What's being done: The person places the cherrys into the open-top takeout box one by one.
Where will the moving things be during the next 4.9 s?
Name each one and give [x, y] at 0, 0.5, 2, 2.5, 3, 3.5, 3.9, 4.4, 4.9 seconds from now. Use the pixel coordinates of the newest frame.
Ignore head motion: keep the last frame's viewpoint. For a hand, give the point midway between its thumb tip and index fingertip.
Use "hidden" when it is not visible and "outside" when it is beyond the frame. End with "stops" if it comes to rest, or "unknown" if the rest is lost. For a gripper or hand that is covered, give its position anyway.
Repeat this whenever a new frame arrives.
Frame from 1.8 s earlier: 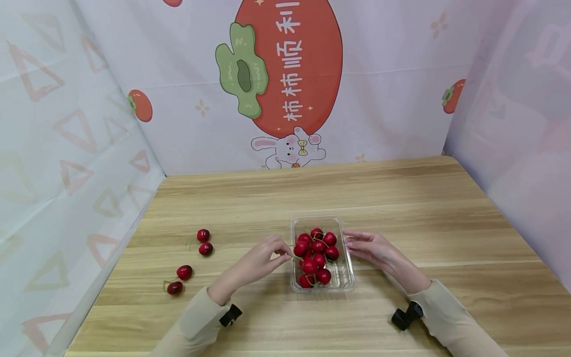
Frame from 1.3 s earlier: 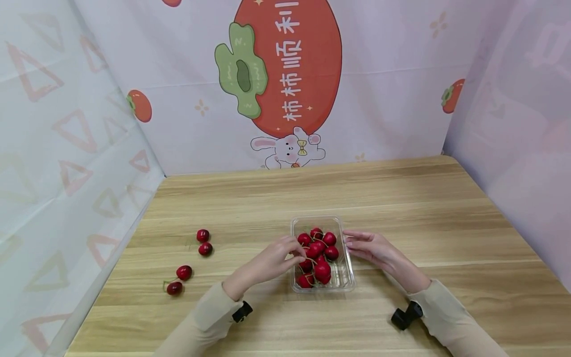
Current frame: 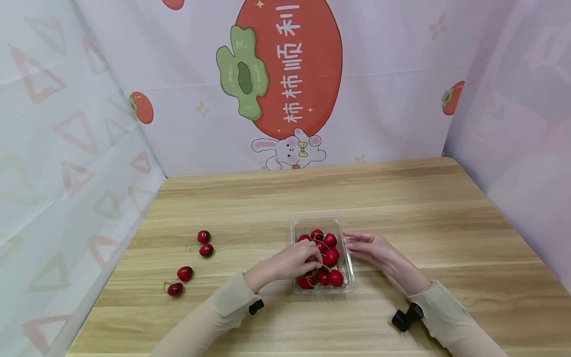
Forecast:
left hand: [321, 268] [323, 269] [304, 262] [289, 261] [264, 260] [240, 256] [222, 250] [203, 245] [190, 245]

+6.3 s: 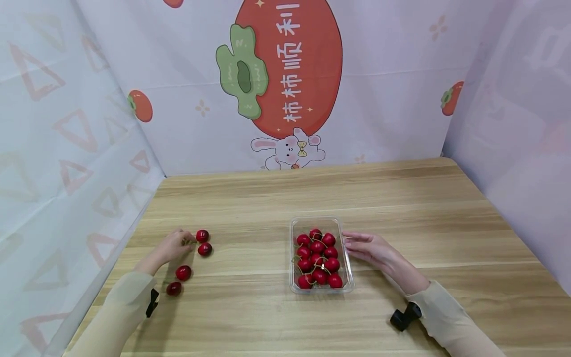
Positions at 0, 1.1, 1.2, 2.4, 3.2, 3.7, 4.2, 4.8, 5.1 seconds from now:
pair of red cherries: [203, 243] [203, 242] [203, 242] [226, 234] [257, 230] [271, 231] [284, 232] [305, 236] [313, 238]
left hand: [192, 247] [189, 247] [188, 246] [212, 237] [243, 232] [258, 232] [272, 231] [295, 234] [302, 236]

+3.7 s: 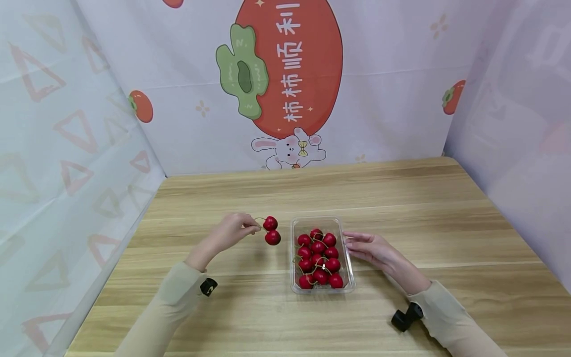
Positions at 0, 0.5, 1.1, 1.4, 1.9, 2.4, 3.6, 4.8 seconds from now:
pair of red cherries: [271, 231] [284, 232] [306, 236] [314, 239] [321, 241] stops
left hand: [259, 232] [272, 232] [295, 234] [303, 236] [312, 240] [313, 243] [305, 236] [269, 242]

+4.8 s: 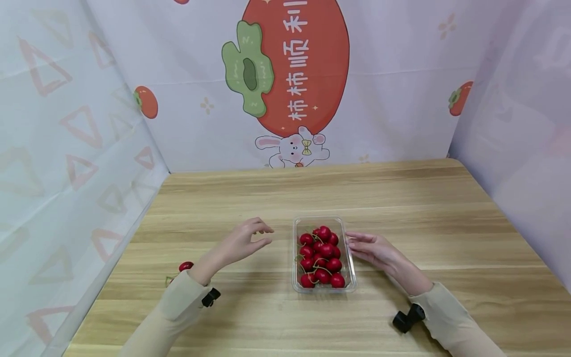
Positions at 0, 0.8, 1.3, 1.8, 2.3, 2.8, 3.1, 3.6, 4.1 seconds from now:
left hand: [272, 239] [233, 244] [206, 249] [183, 257] [173, 264] [171, 272] [168, 277] stops

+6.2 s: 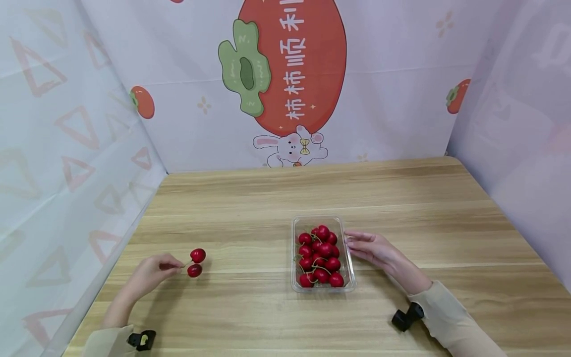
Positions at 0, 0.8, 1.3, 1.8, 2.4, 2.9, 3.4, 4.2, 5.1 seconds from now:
pair of red cherries: [196, 263] [217, 256] [235, 249] [254, 243] [278, 241] [293, 244] [307, 250] [315, 254] [320, 257]
left hand: [179, 271] [201, 263] [219, 256] [239, 250] [262, 246] [278, 248] [292, 253] [304, 259] [309, 263]

